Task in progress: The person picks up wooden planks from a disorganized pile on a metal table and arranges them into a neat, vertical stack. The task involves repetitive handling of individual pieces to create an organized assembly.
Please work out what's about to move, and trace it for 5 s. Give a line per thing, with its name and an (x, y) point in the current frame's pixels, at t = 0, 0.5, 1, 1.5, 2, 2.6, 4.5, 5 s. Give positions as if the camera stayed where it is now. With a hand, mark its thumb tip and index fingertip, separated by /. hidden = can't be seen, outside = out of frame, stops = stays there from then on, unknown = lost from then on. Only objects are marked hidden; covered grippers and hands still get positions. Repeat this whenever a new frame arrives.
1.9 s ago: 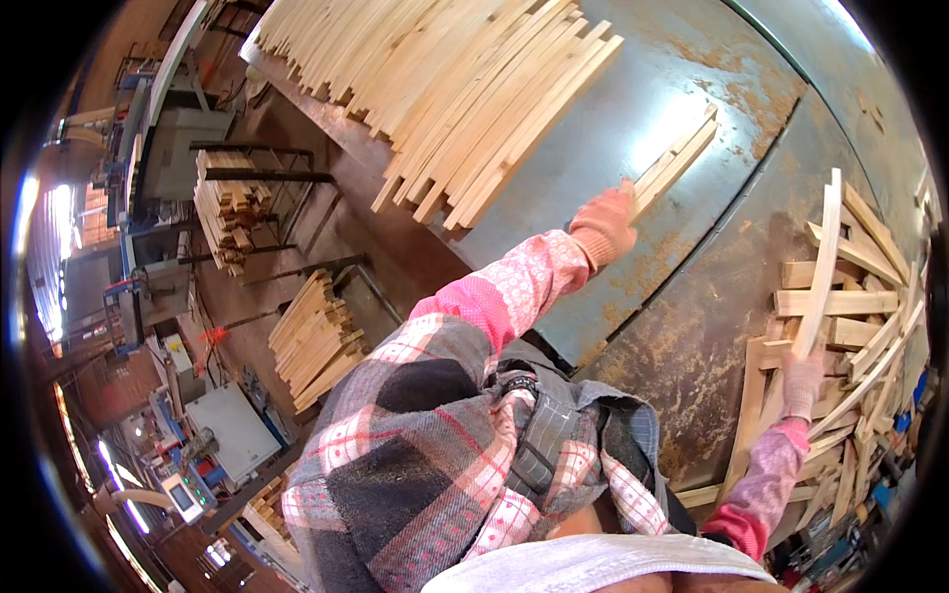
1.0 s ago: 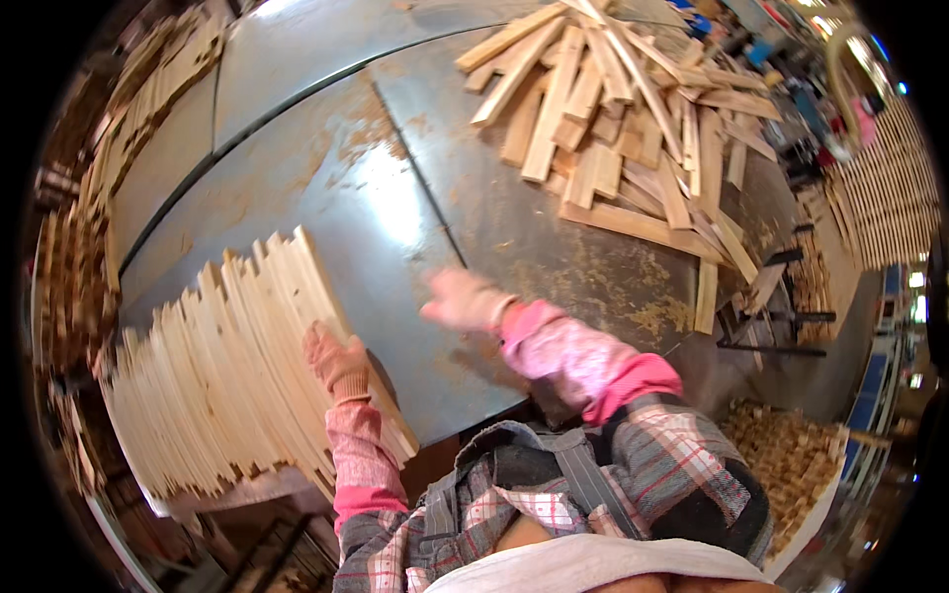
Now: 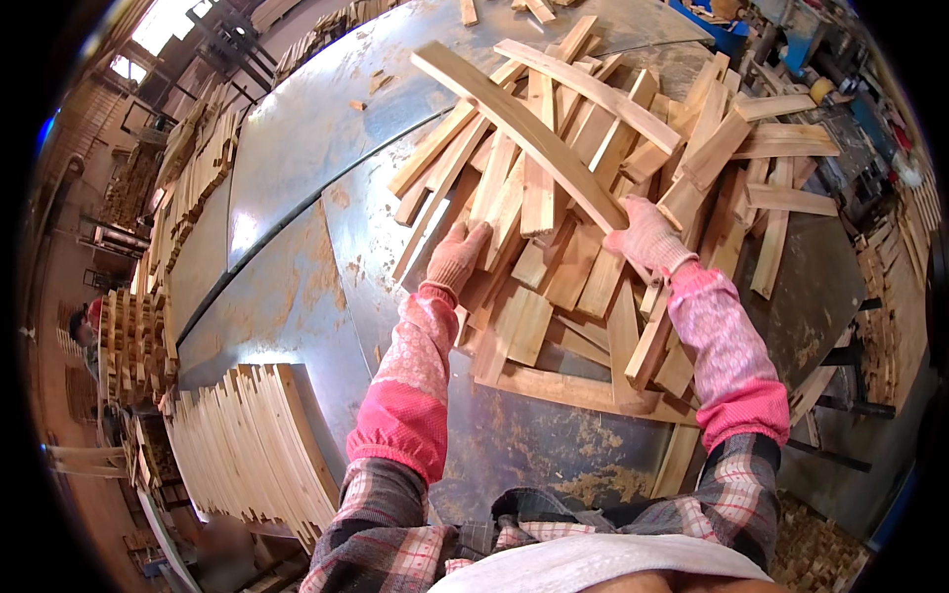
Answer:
long curved wooden plank: (525, 130) (528, 136) (467, 340) (405, 425) (403, 417) (361, 450) (336, 470) hidden
pale wooden plank: (492, 185) (492, 233) (416, 351) (402, 426) (399, 416) (354, 448) (325, 473) hidden
pair of curved wooden planks: hidden hidden hidden (512, 227) (547, 225) (439, 413) (347, 471) hidden
bunch of flat wooden planks: hidden hidden hidden hidden hidden hidden (443, 291) (454, 258)
bunch of wide wooden planks: hidden hidden hidden hidden hidden hidden (644, 357) (669, 311)
left hand: (483, 230)/(472, 231) (516, 267)/(508, 262) (444, 386)/(447, 376) (448, 442)/(403, 426) (452, 441)/(410, 426) (386, 454)/(373, 449) (363, 462)/(348, 445) (460, 309)/(453, 306)
right hand: (606, 236)/(614, 206) (520, 200)/(559, 151) (499, 415)/(498, 372) (470, 321)/(508, 293) (535, 275)/(582, 244) (501, 485)/(501, 445) (409, 468)/(412, 440) (666, 283)/(681, 290)

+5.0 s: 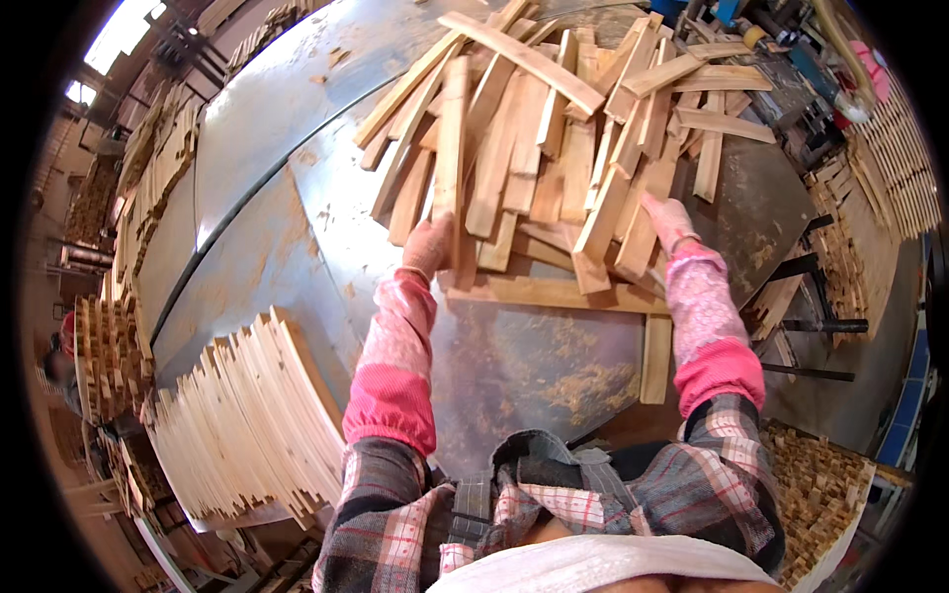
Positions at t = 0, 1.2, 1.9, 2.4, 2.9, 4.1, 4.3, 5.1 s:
bunch of flat wooden planks: (451, 160) (334, 330) (392, 381) (390, 393) (405, 397) (313, 356) (250, 280) (328, 413)
bunch of wide wooden planks: (647, 219) (551, 290) (424, 351) (433, 362) (431, 374) (326, 335) (249, 225) (343, 406)
left hand: (450, 221)/(440, 226) (399, 440)/(394, 411) (454, 389)/(412, 367) (404, 374)/(400, 362) (420, 368)/(423, 368) (307, 335)/(289, 315) (326, 358)/(280, 313) (310, 398)/(300, 386)
right hand: (641, 197)/(654, 209) (539, 375)/(547, 347) (465, 374)/(470, 344) (452, 368)/(464, 343) (464, 391)/(476, 376) (340, 301)/(349, 261) (349, 322)/(339, 295) (386, 394)/(388, 390)

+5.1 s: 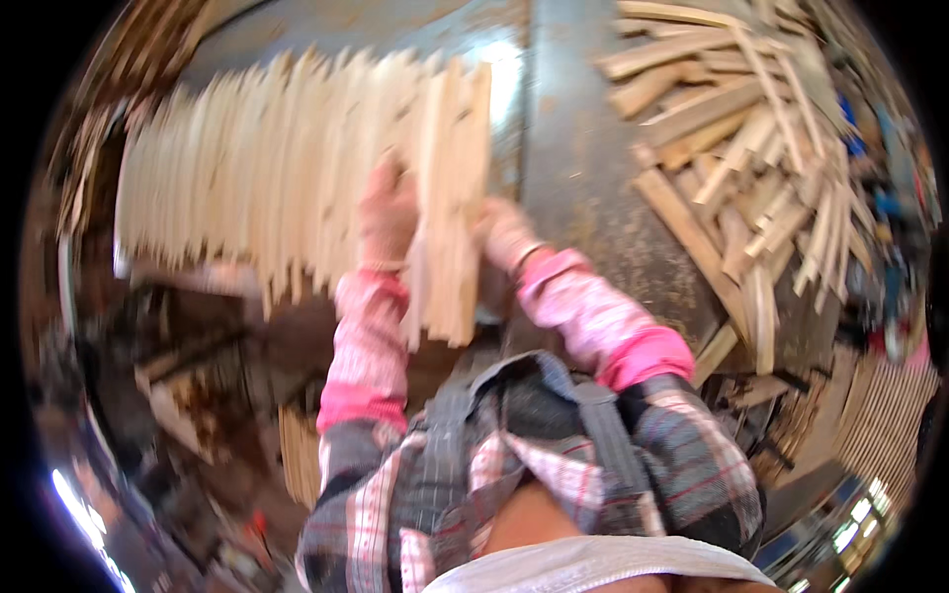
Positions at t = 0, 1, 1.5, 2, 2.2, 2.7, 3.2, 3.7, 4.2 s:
bunch of flat wooden planks: (437, 200) (471, 121) stops
bunch of wide wooden planks: (467, 203) (537, 91) stops
pair of narrow wooden planks: hidden (686, 6) (669, 7) (656, 48) (651, 55) (645, 51) (626, 107) (541, 175) (529, 195)
long thin curved wooden slat: hidden (774, 80) (774, 80) (771, 67) (755, 65) (786, 108) (786, 108) hidden hidden
stacked curved wooden planks: hidden (698, 46) (698, 46) (698, 46) (698, 46) (678, 46) (679, 87) (637, 185) (592, 192)
left hand: (408, 173)/(401, 153) (597, 57)/(589, 34) (623, 36)/(609, 10) (613, 108)/(595, 94) (608, 111)/(605, 113) (623, 116)/(619, 112) (606, 190)/(612, 176) (539, 242)/(533, 231) (502, 227)/(528, 226)
right hand: (476, 221)/(475, 217) (667, 98)/(669, 89) (715, 141)/(717, 128) (765, 118)/(771, 127) (721, 91)/(717, 104) (627, 79)/(661, 87) (659, 147)/(639, 147) (611, 257)/(612, 238) (590, 264)/(614, 242)

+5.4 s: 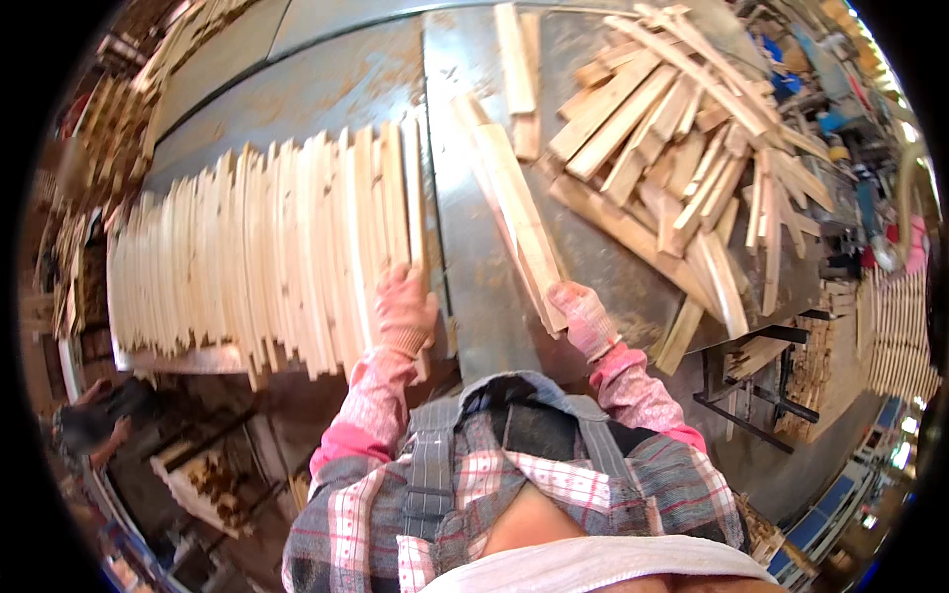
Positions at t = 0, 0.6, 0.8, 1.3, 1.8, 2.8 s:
pair of narrow wooden planks: (414, 237) (427, 177) (427, 177) (427, 177) (427, 177) hidden
stacked curved wooden planks: (515, 215) (507, 193) (506, 180) (474, 176) (468, 214) (434, 197)
pair of short wooden planks: (517, 71) (522, 78) (525, 69) (522, 101) (484, 237) (475, 182)
left hand: (434, 296)/(417, 262) (542, 225)/(502, 193) (536, 221)/(500, 185) (477, 235)/(444, 201) (479, 240)/(464, 228) (589, 183)/(566, 132)
right hand: (560, 288)/(554, 293) (536, 88)/(561, 76) (511, 104)/(544, 82) (517, 133)/(537, 122) (491, 312)/(485, 267) (653, 94)/(672, 76)

